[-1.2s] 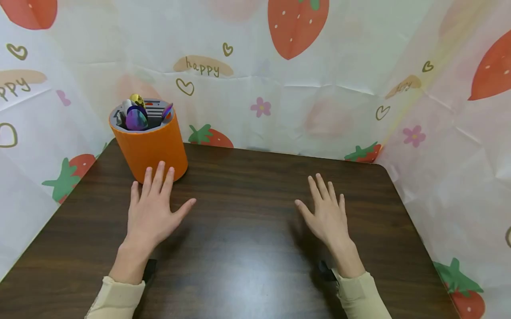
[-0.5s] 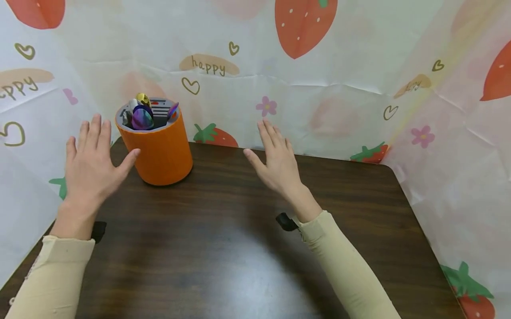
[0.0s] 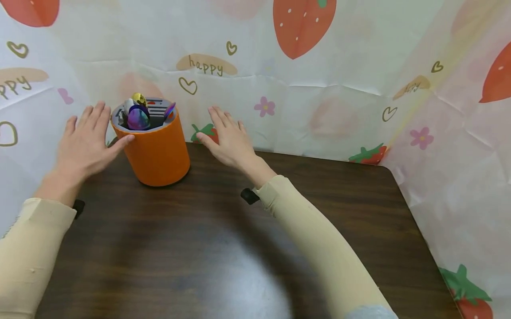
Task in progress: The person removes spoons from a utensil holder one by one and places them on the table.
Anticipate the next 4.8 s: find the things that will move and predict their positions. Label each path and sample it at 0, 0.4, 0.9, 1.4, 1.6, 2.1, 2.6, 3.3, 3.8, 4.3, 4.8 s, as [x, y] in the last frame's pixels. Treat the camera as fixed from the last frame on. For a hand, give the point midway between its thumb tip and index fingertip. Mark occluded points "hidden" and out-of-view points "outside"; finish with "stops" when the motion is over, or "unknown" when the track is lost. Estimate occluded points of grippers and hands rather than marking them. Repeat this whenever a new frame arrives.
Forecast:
orange utensil holder: [154, 147] [154, 147] [154, 147] [173, 150] [183, 151] [219, 162] [252, 174] stops
iridescent spoon with slim blue handle: [169, 112] [169, 112] [172, 111] [194, 116] [207, 119] [245, 130] [286, 145] stops
purple spoon with ornate handle: [137, 121] [137, 121] [142, 123] [165, 126] [178, 129] [216, 140] [258, 154] [261, 156] stops
dark violet spoon with plain handle: [139, 108] [139, 108] [143, 110] [167, 114] [180, 117] [220, 129] [262, 143] [266, 144] stops
left hand: [128, 123] [131, 122] [134, 123] [155, 128] [166, 130] [203, 141] [237, 154] [242, 153] [243, 153] unknown
right hand: [205, 123] [179, 122] [175, 120] [196, 126] [207, 128] [240, 140] [277, 151] [290, 154] [296, 146] [291, 145] [290, 144]

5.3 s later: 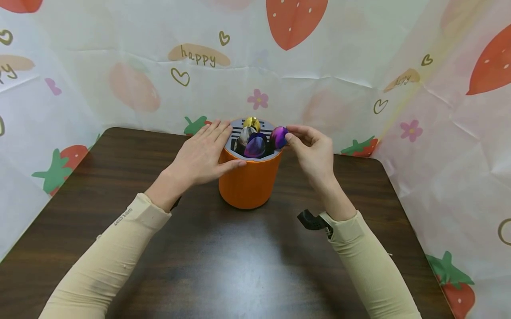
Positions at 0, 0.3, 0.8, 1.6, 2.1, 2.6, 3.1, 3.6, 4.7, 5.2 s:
iridescent spoon with slim blue handle: [279, 137] [283, 134] [292, 129] [333, 131] [310, 179] [297, 205] [292, 210] [287, 213] [284, 216] [283, 217]
right hand: [282, 134] [286, 130] [305, 115] [358, 103] [321, 145] [300, 169] [293, 175] [286, 179] [283, 184] [287, 174]

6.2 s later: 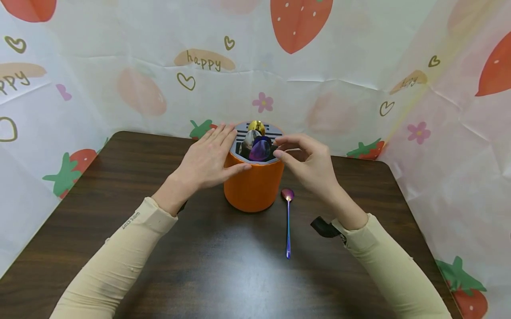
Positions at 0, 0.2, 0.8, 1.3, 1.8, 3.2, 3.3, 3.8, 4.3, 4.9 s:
purple spoon with ornate handle: [259, 152] [259, 152] [258, 152] [258, 152] [259, 150] [280, 134] [284, 132] [316, 122] [333, 142] [321, 185]
right hand: [272, 150] [267, 148] [259, 146] [259, 147] [262, 144] [294, 113] [299, 110] [338, 99] [354, 117] [331, 157]

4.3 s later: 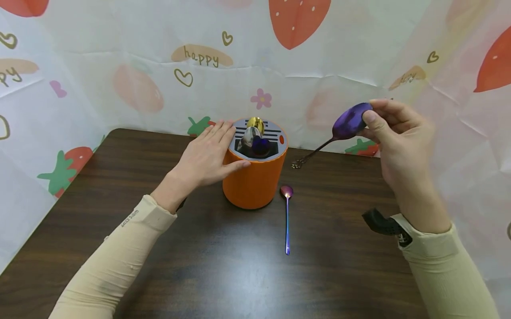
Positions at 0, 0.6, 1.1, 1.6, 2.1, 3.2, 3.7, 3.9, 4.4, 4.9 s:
purple spoon with ornate handle: [334, 138] [322, 182] [316, 205] [312, 207] [306, 213] [301, 216] stops
right hand: [354, 113] [330, 154] [313, 171] [308, 172] [302, 177] [297, 182] [299, 181] [301, 177] [300, 151] [270, 139]

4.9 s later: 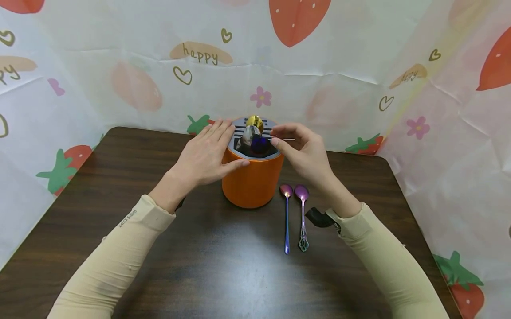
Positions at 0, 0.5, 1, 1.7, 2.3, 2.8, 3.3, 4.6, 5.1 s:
dark violet spoon with plain handle: [259, 144] [259, 145] [259, 143] [267, 133] [284, 128] [324, 119] [335, 143] [328, 204] [324, 206]
right hand: [269, 138] [258, 143] [258, 140] [268, 127] [295, 109] [341, 98] [352, 120] [326, 171] [321, 170]

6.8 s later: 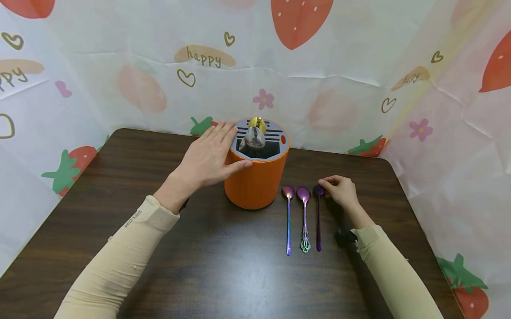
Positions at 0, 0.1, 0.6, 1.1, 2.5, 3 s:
right hand: [313, 180] [314, 180] [315, 180] [320, 176] [264, 136] [254, 135]

